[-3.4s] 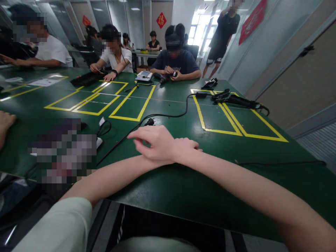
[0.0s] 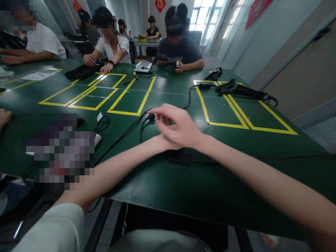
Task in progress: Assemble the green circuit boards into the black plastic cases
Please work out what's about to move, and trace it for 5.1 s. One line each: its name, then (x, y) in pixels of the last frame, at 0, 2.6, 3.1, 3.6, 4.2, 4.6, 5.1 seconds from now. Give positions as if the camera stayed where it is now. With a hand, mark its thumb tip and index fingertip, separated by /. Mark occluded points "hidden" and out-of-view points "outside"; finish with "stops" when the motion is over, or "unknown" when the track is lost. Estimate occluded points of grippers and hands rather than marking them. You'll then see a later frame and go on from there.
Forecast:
green circuit board with attached power cables: hidden hidden hidden (254, 124) (183, 155) (182, 151) (179, 152)
black plastic case base: (180, 162) hidden hidden (241, 125) (178, 160) (185, 171) (191, 172)
black plastic case lid: (180, 157) hidden hidden (248, 123) (178, 147) (186, 137) (183, 129)
left hand: (194, 132)/(190, 140) (175, 142)/(177, 142) (176, 143)/(175, 144) (176, 143)/(174, 145) (184, 164)/(179, 152) (180, 166)/(184, 142) (180, 159)/(183, 144)

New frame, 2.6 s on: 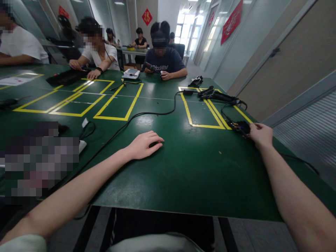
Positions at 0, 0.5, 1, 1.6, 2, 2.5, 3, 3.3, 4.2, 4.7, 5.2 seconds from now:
green circuit board with attached power cables: hidden hidden (229, 125) (168, 156) (168, 153) (165, 154) (166, 156) (166, 154) (165, 150) (169, 149) (168, 158)
black plastic case base: hidden hidden (218, 126) (160, 159) (166, 168) (169, 168) stops
black plastic case lid: hidden hidden (224, 124) (164, 149) (171, 139) (168, 132) (171, 138) (168, 139) stops
left hand: (161, 144)/(163, 144) (161, 145)/(161, 147) (162, 145)/(161, 147) (169, 164)/(165, 153) (166, 167)/(169, 144) (166, 161)/(168, 146) (161, 153)/(168, 142) (160, 151)/(166, 140) (160, 146)/(156, 146) (156, 148)/(154, 149) (155, 160)/(151, 159)

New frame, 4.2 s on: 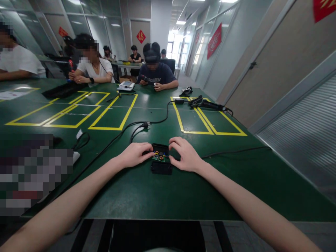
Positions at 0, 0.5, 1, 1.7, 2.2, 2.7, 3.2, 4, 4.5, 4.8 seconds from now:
green circuit board with attached power cables: (160, 157) (164, 156) (163, 164) (162, 163) (163, 162) (163, 162) (163, 162) hidden hidden hidden
black plastic case lid: (160, 148) (161, 147) (161, 147) (161, 147) (161, 147) (162, 147) (163, 154) (163, 162) stops
left hand: (155, 153)/(152, 154) (150, 155)/(149, 156) (150, 167)/(146, 166) (153, 161)/(149, 163) (155, 161)/(150, 162) (156, 148)/(155, 146) (154, 157)/(157, 153) (159, 162)/(158, 158) (160, 163)/(159, 160) (159, 158)/(157, 158)
right hand: (171, 157)/(169, 154) (174, 156)/(175, 158) (172, 163)/(172, 166) (171, 158)/(176, 164) (171, 160)/(175, 163) (169, 149)/(170, 147) (170, 159)/(171, 155) (170, 172)/(168, 165) (170, 173)/(176, 168) (168, 169)/(175, 166)

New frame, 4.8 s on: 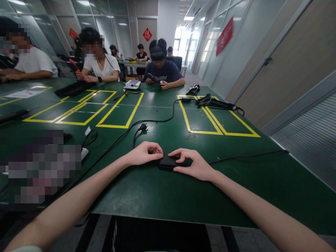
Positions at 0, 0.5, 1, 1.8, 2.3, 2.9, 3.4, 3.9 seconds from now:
black plastic case base: (169, 169) (168, 169) (168, 171) (167, 173) (174, 164) (171, 165) (168, 165) (172, 166)
black plastic case lid: (169, 162) (168, 163) (169, 166) (167, 165) (174, 160) (178, 159) (169, 160) (173, 161)
left hand: (164, 158)/(162, 158) (166, 160)/(165, 160) (170, 159)/(165, 163) (170, 168)/(155, 168) (172, 159)/(160, 163) (164, 166)/(172, 158) (164, 163)/(168, 157) (163, 163)/(168, 157)
right hand: (173, 169)/(181, 167) (171, 167)/(173, 167) (170, 162)/(172, 166) (166, 172)/(171, 171) (168, 165)/(171, 164) (169, 165)/(173, 156) (173, 164)/(167, 159) (171, 171)/(172, 162)

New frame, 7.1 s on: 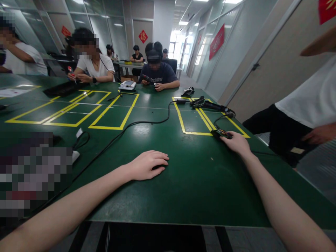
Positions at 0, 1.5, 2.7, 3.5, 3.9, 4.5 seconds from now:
green circuit board with attached power cables: (224, 134) (162, 165) (162, 158) (163, 154) (162, 162) (163, 161)
black plastic case base: (216, 134) (163, 173) (163, 173) (163, 173) (163, 173) (164, 165)
black plastic case lid: (222, 132) (166, 154) (162, 148) stops
left hand: (164, 168)/(168, 168) (165, 173)/(166, 160) (155, 157)/(157, 155) (151, 154)/(150, 155) (149, 161)/(147, 163) (152, 156)/(149, 161)
right hand: (215, 137)/(217, 136) (169, 167)/(164, 162) (167, 163)/(163, 155) (175, 155)/(174, 156) (173, 160)/(173, 161) (172, 156)/(176, 163)

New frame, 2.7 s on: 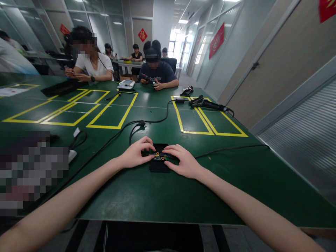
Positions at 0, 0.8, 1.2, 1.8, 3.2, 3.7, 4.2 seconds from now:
black plastic case lid: (160, 147) (161, 146) (161, 146) (161, 146) (162, 146) (163, 156) (163, 160)
left hand: (153, 156)/(154, 154) (149, 153)/(148, 154) (147, 160)/(145, 162) (150, 155)/(147, 160) (155, 151)/(155, 142) (157, 157)/(158, 156) (159, 157)/(161, 160)
right hand: (165, 162)/(161, 154) (172, 153)/(171, 155) (170, 159)/(171, 160) (170, 155)/(174, 162) (169, 153)/(167, 145) (169, 159)/(168, 155) (169, 166)/(171, 165)

